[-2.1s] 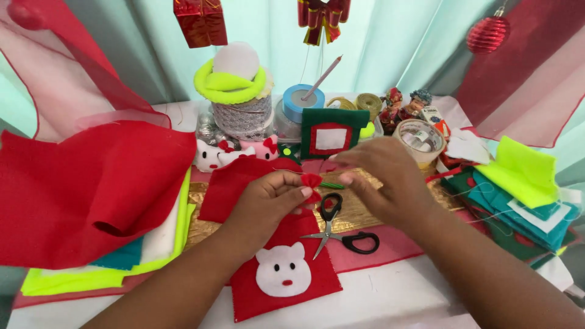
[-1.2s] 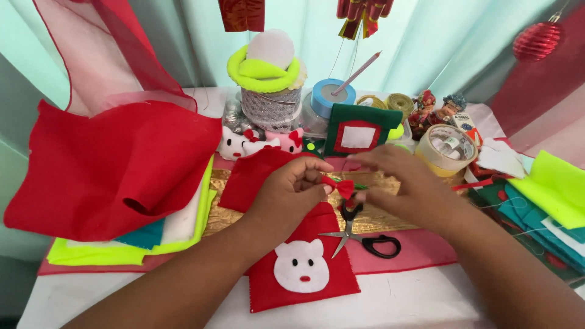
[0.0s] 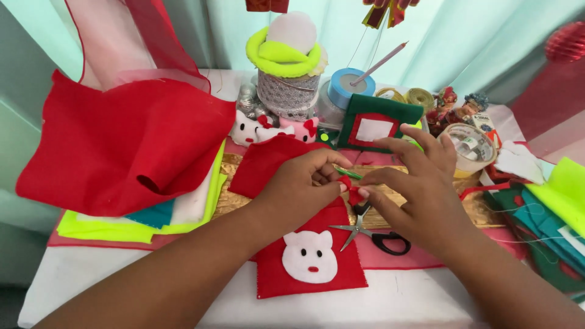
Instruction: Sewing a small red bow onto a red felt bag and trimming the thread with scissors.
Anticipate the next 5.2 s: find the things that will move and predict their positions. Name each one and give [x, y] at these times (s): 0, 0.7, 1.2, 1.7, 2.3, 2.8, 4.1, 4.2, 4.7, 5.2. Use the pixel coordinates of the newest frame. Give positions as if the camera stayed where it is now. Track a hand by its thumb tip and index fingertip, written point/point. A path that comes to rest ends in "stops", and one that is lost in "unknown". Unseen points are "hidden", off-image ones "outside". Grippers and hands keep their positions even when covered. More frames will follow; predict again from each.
small red felt bow: [351, 189] [370, 176] [355, 234] [383, 205] [380, 195] [385, 207] hidden hidden hidden hidden
red felt bag with white cat face: [308, 250] [309, 250] [310, 251] [318, 231] [322, 228] [328, 234] [332, 224] [333, 217] [331, 217] [335, 211]
left hand: [343, 186]/[351, 168] [317, 207]/[316, 204] [322, 217]/[315, 220] [327, 196]/[317, 202] [331, 190]/[331, 185] [339, 195]/[335, 180] [337, 222]/[338, 205] [337, 215]/[341, 192] [334, 216]/[332, 194] [336, 210]/[334, 180]
right hand: [364, 191]/[365, 186] [383, 179]/[382, 177] [377, 224]/[371, 234] [396, 198]/[402, 211] [391, 188]/[405, 202] [355, 218]/[351, 221] [370, 184]/[360, 157] [370, 188]/[357, 158] [362, 190]/[354, 161] [364, 186]/[349, 153]

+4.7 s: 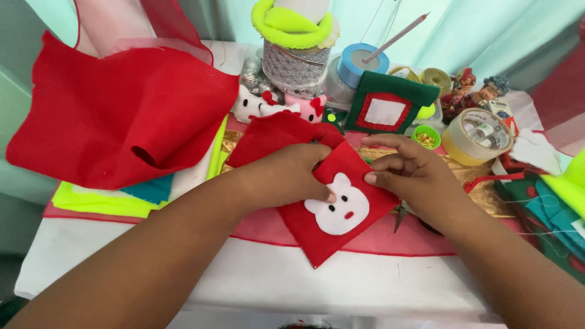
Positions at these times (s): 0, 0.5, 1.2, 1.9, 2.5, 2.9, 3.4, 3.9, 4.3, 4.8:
small red felt bow: hidden hidden hidden hidden hidden [389, 183] [389, 170] [345, 216] [345, 211] [343, 215]
red felt bag with white cat face: [335, 201] [339, 194] [343, 196] [338, 197] [339, 201] [338, 203] [331, 233] stops
left hand: [338, 199]/[338, 177] [341, 193]/[341, 162] [351, 191]/[350, 168] [347, 187]/[346, 175] [347, 173]/[348, 187] [342, 197]/[346, 185] [339, 225]/[341, 215] [332, 225]/[317, 204] [337, 224]/[323, 208] [331, 223]/[311, 200]
right hand: [369, 174]/[362, 143] [372, 170]/[357, 134] [381, 160]/[368, 127] [402, 156]/[399, 165] [393, 199]/[392, 181] [404, 195]/[400, 186] [403, 171]/[398, 171] [357, 211]/[346, 195] [361, 210]/[349, 196] [358, 215]/[347, 201]

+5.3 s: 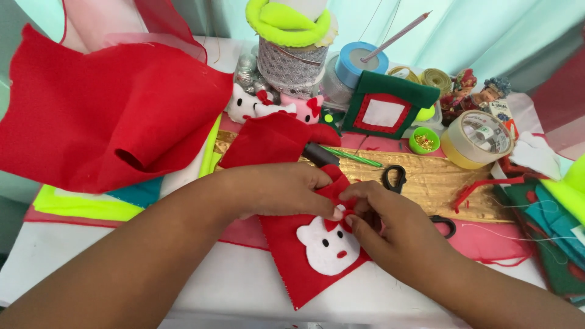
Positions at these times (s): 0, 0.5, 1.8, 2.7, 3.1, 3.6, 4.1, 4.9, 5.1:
small red felt bow: [338, 220] [340, 218] [343, 216] [347, 219] [344, 235] [340, 244] [343, 248] [342, 242] [334, 240]
red felt bag with white cat face: [324, 238] [325, 235] [328, 231] [325, 236] [318, 246] [315, 253] [317, 256] [317, 254] [307, 251]
sewing needle with thread: hidden [397, 168] [346, 215] [523, 94] [494, 101] [509, 128] [517, 124] [539, 103] [550, 95]
left hand: [345, 216]/[324, 211] [339, 215]/[317, 202] [341, 213]/[320, 196] [339, 219]/[315, 198] [332, 232]/[313, 211] [337, 238]/[327, 224] [338, 242]/[331, 221] [340, 237]/[328, 222] [330, 235]/[327, 200]
right hand: [353, 221]/[343, 202] [407, 166]/[399, 146] [347, 217]/[350, 205] [533, 92]/[533, 98] [504, 99]/[510, 102] [520, 135]/[511, 131] [522, 124]/[528, 141] [542, 99]/[538, 117] [554, 94]/[555, 108]

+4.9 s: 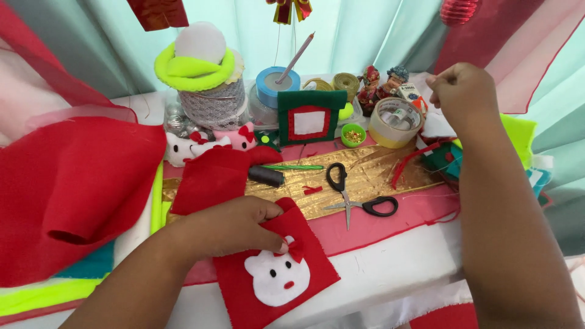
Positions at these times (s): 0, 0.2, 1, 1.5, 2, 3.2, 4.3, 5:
small red felt bow: [291, 249] [282, 249] [262, 232] [265, 236] stops
red felt bag with white cat face: [274, 267] [265, 267] [249, 250] [254, 258] stops
sewing needle with thread: [429, 80] [434, 71] [378, 90] [319, 157] [297, 197] [400, 97] [404, 84] [292, 217]
left hand: [290, 245]/[283, 234] [279, 245]/[277, 214] [269, 219]/[256, 194] [260, 170]/[263, 169] [304, 191]/[280, 225] [271, 167]/[285, 185] [284, 180]/[295, 191] [295, 188]/[303, 194]
right hand: [430, 76]/[432, 91] [437, 70]/[442, 81] [382, 88]/[386, 94] [322, 147]/[322, 146] [280, 247]/[286, 244] [402, 93]/[407, 99] [405, 81]/[410, 92] [279, 251]/[299, 251]

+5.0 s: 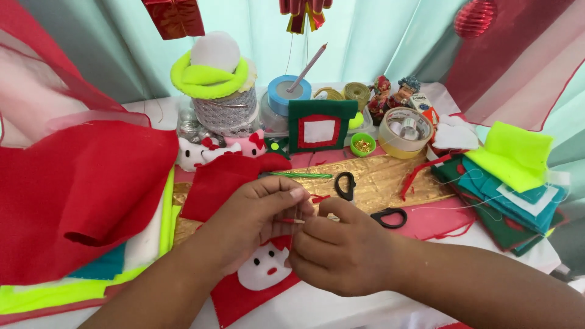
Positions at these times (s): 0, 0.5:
sewing needle with thread: [298, 220] [293, 164]
left hand: [302, 192]/[309, 198] [278, 171]/[282, 176]
right hand: [284, 254]/[304, 255] [360, 168]/[371, 168]

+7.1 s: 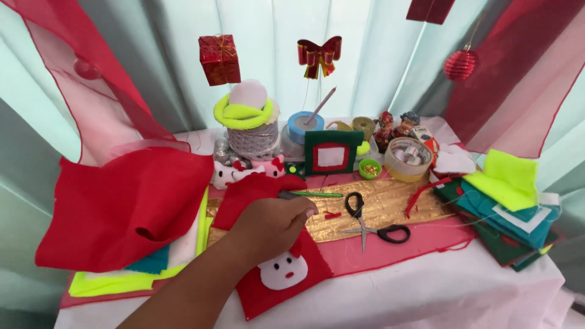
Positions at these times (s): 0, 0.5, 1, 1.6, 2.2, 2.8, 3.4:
sewing needle with thread: [315, 211] [316, 217] [315, 200] [315, 194] [306, 193] [323, 196] [307, 190]
left hand: [307, 211]/[312, 212] [309, 215]/[315, 215] [307, 198]/[321, 205] [306, 194]/[321, 201] [305, 194]/[320, 205] [319, 203]/[335, 212] [297, 191]/[312, 196]

